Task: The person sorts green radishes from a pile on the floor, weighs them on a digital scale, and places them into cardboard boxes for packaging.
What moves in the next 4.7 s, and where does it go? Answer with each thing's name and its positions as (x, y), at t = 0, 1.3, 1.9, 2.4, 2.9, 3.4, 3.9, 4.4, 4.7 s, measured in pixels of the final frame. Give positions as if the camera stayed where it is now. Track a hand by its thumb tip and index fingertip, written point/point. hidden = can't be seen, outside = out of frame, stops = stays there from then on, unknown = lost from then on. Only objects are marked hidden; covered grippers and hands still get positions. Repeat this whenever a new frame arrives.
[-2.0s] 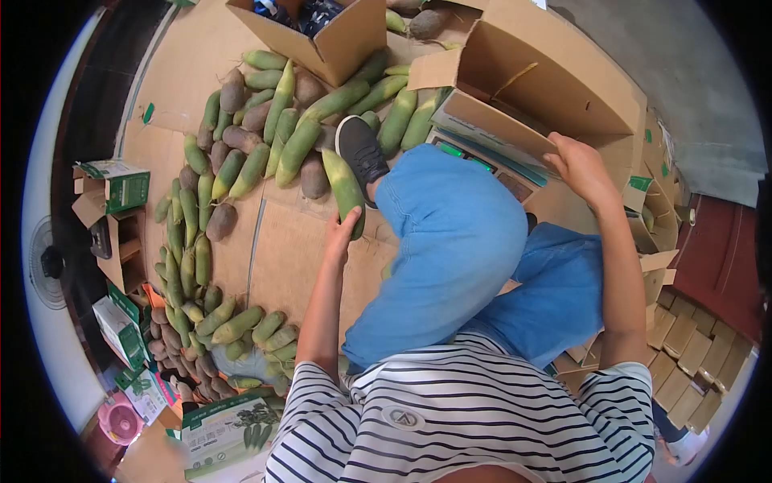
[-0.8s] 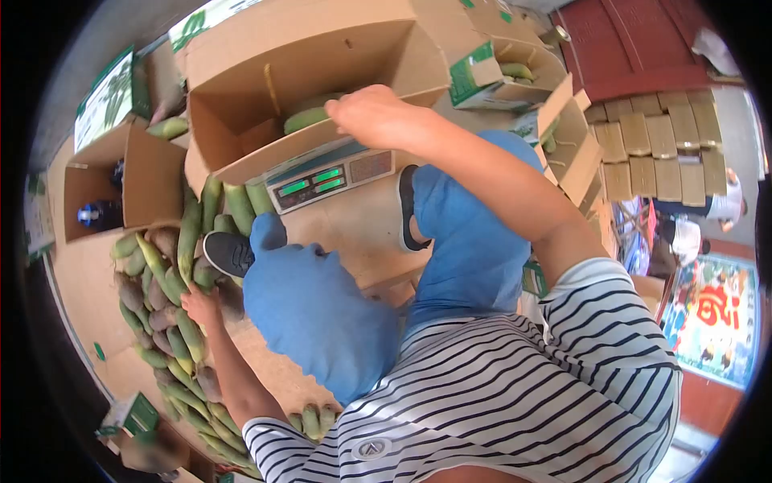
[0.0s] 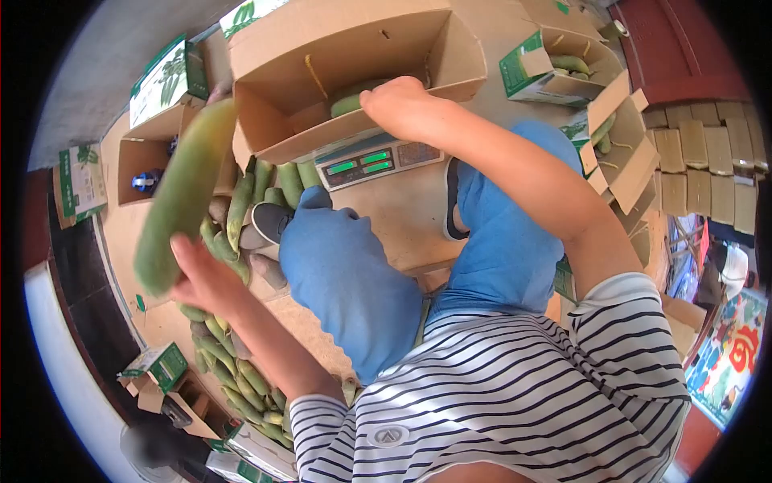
long green radish: (183, 196) (362, 82) stops
purple-brown radish: (268, 270) (271, 256) (310, 107) hidden hidden hidden hidden hidden hidden
green radish: (225, 298) (225, 298) (225, 298) (224, 300) (235, 303) (270, 291) (232, 110) (312, 112) (312, 112)
large open cardboard box: (352, 82) (316, 99) (313, 99) (304, 102) (304, 109) (304, 111) (308, 86) (302, 94) (302, 96)
left hand: (175, 237)/(162, 227) (265, 266)/(273, 264) (232, 204)/(215, 201) (234, 284)/(213, 283) (230, 285)/(226, 283) (271, 287)/(252, 290) (175, 227)/(136, 226) (237, 256)/(216, 262) (242, 254)/(224, 259)
right hand: (384, 111)/(380, 106) (370, 112)/(368, 97) (369, 111)/(366, 95) (364, 116)/(365, 103) stops

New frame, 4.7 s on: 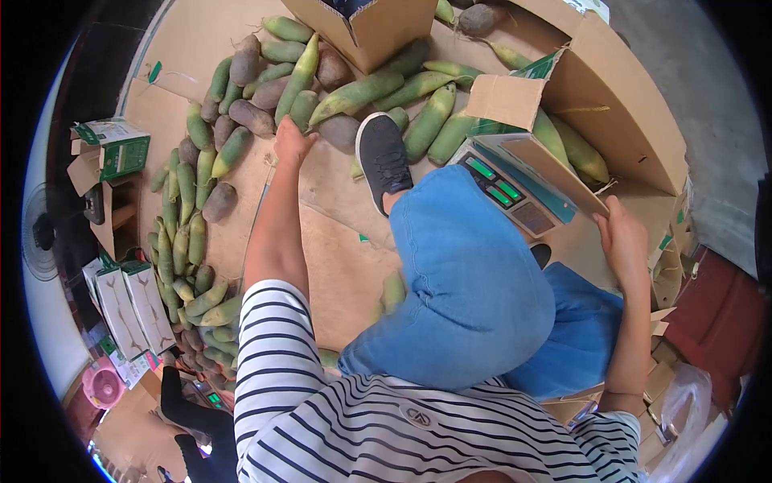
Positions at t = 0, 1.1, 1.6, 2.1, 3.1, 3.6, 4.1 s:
thick green radish: (299, 116) (340, 108) (569, 139) stops
green radish: (382, 136) (382, 136) (352, 162) (338, 160) (587, 172) stops
large open cardboard box: (579, 130) (617, 166) (610, 162) (612, 165) (634, 190) (634, 194) (650, 217)
left hand: (314, 135)/(291, 120) (362, 119)/(377, 71) (381, 175)/(360, 152) (362, 178)/(344, 167) (662, 359)/(691, 336) (618, 265)/(628, 233) (614, 255)/(625, 228)
right hand: (600, 217)/(609, 211) (602, 217)/(614, 217) (604, 214)/(616, 212) (609, 216)/(613, 211) (593, 232)/(594, 217) (595, 232)/(594, 214) (620, 249)/(628, 236)

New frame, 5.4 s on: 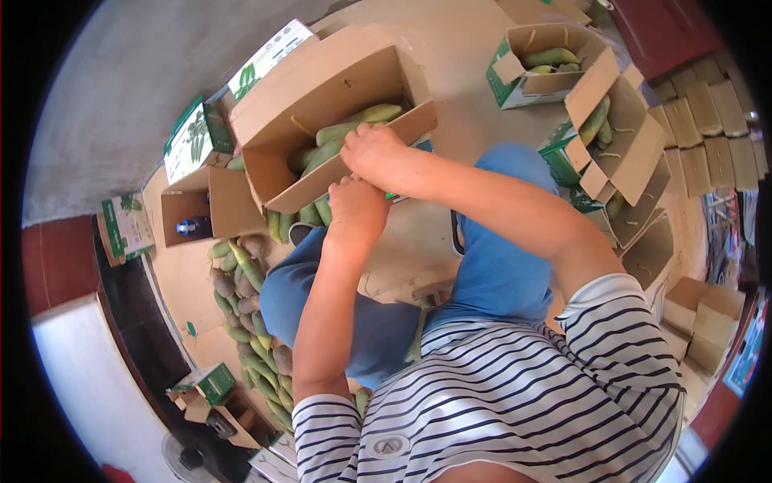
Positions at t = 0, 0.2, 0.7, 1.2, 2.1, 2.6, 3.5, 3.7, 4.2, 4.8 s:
large open cardboard box: (334, 124) (342, 116) (346, 118) (338, 118) (324, 127) (322, 127) (336, 123) (341, 122) (334, 125) (302, 153)
right hand: (360, 169)/(357, 154) (361, 171)/(359, 156) (363, 170)/(356, 156) (361, 169)/(357, 154) (360, 165)/(355, 151) (358, 166)/(355, 152) (355, 166)/(354, 153) (350, 166)/(351, 155) (357, 159)/(353, 149) (353, 152)/(348, 145)

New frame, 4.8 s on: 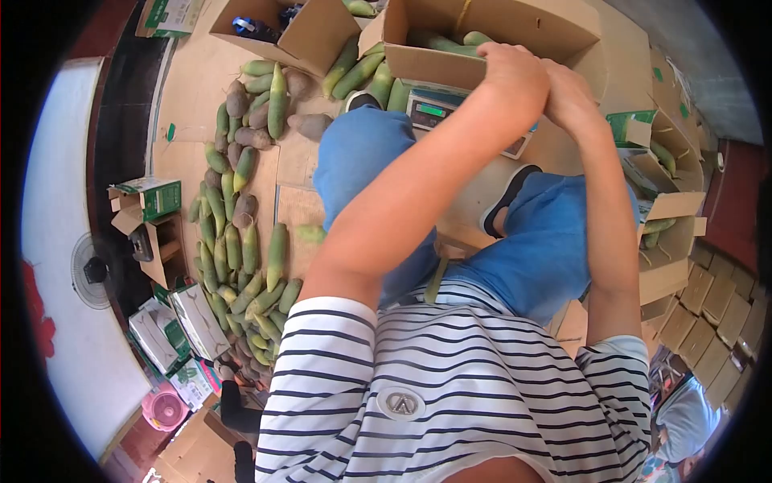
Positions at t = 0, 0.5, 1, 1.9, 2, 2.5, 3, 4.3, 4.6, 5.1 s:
large open cardboard box: (482, 36) (505, 39) (532, 48) (513, 32) (515, 31) (512, 28) (514, 29) (505, 35) (502, 38) (551, 51)
green and white printed carton: hidden hidden (730, 322) (708, 90) (683, 65) (645, 39) (612, 15) hidden hidden (640, 22)
left hand: (518, 92)/(519, 74) (525, 86)/(521, 73) (506, 82)/(505, 72) (498, 78)/(503, 73) (497, 79)/(504, 74) (497, 80)/(501, 75) (493, 81)/(501, 69) outside outside (510, 52)/(507, 30)
right hand: (531, 80)/(527, 70) (537, 85)/(534, 75) (682, 155)/(696, 146) (738, 127)/(741, 130) (721, 95)/(724, 100) (675, 55)/(676, 55) (631, 47)/(626, 42) (574, 93)/(573, 75) (571, 97)/(570, 83) (620, 122)/(618, 112)

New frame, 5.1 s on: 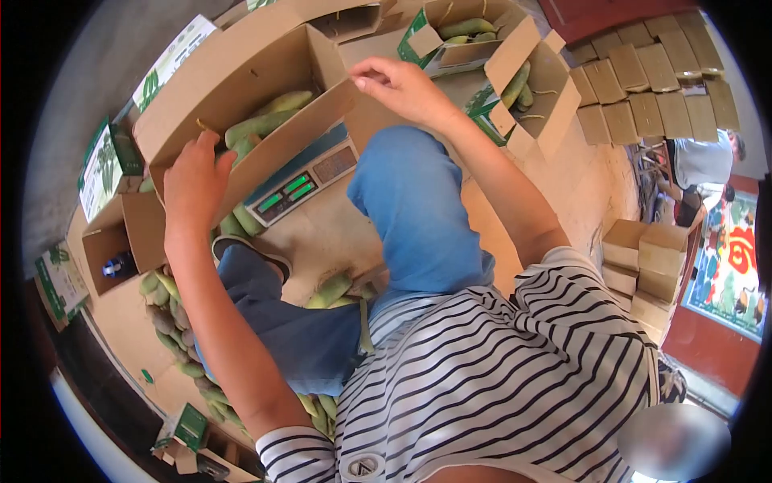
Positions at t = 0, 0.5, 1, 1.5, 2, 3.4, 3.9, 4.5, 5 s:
large open cardboard box: (251, 115) (247, 115) (247, 111) (236, 113) (229, 114) (228, 121) (230, 121) (232, 118) (235, 115)
green and white printed carton: hidden hidden (657, 116) (561, 57) outside (218, 9) (235, 11) stops
left hand: (229, 156)/(213, 141) (245, 160)/(231, 145) (249, 162)/(233, 148) (258, 174)/(241, 159) (248, 168)/(244, 158) (253, 164)/(251, 164) (260, 163)/(255, 160) (268, 166)/(256, 146) (266, 169)/(256, 146)
right hand: (360, 83)/(355, 74) (418, 107)/(413, 98) (495, 81)/(496, 55) (594, 72)/(611, 66) outside (210, 3)/(204, 9) (288, 110)/(290, 99) (289, 121)/(302, 113) (390, 29)/(385, 32)

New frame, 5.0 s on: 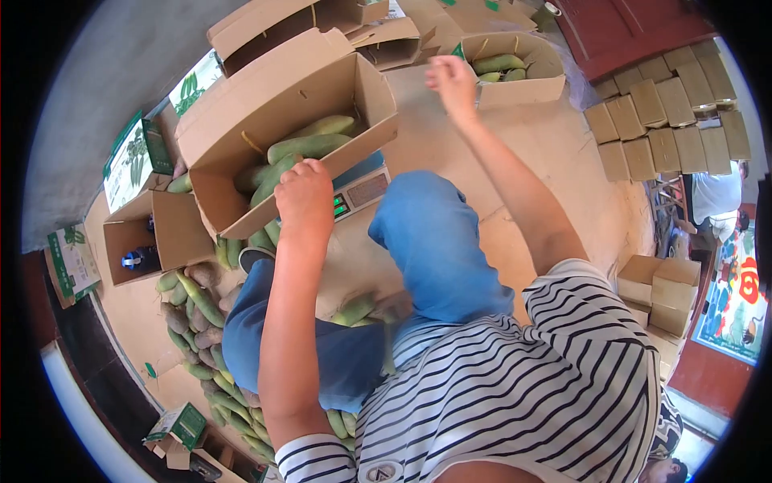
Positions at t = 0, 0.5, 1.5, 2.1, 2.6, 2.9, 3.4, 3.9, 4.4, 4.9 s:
large open cardboard box: (287, 133) (299, 123) (300, 125) (289, 136) (282, 164) (281, 166) (282, 156) (286, 145) (283, 138) (287, 132)
open green carton of radishes: (507, 69) (499, 69) (539, 168) (535, 220) (535, 220) (535, 220) (535, 220) (535, 220) (535, 220) hidden
green and white printed carton: hidden hidden hidden hidden (533, 249) (533, 249) (526, 156) (497, 155) (480, 139) (476, 110)
left hand: (313, 189)/(305, 166) (315, 183)/(307, 160) (316, 183)/(310, 157) (324, 193)/(309, 162) (313, 193)/(297, 178) (314, 197)/(298, 182) (317, 200)/(301, 179) stops
right hand: (436, 67)/(431, 69) (503, 78)/(505, 85) (569, 201)/(568, 206) (599, 167)/(600, 163) outside unknown

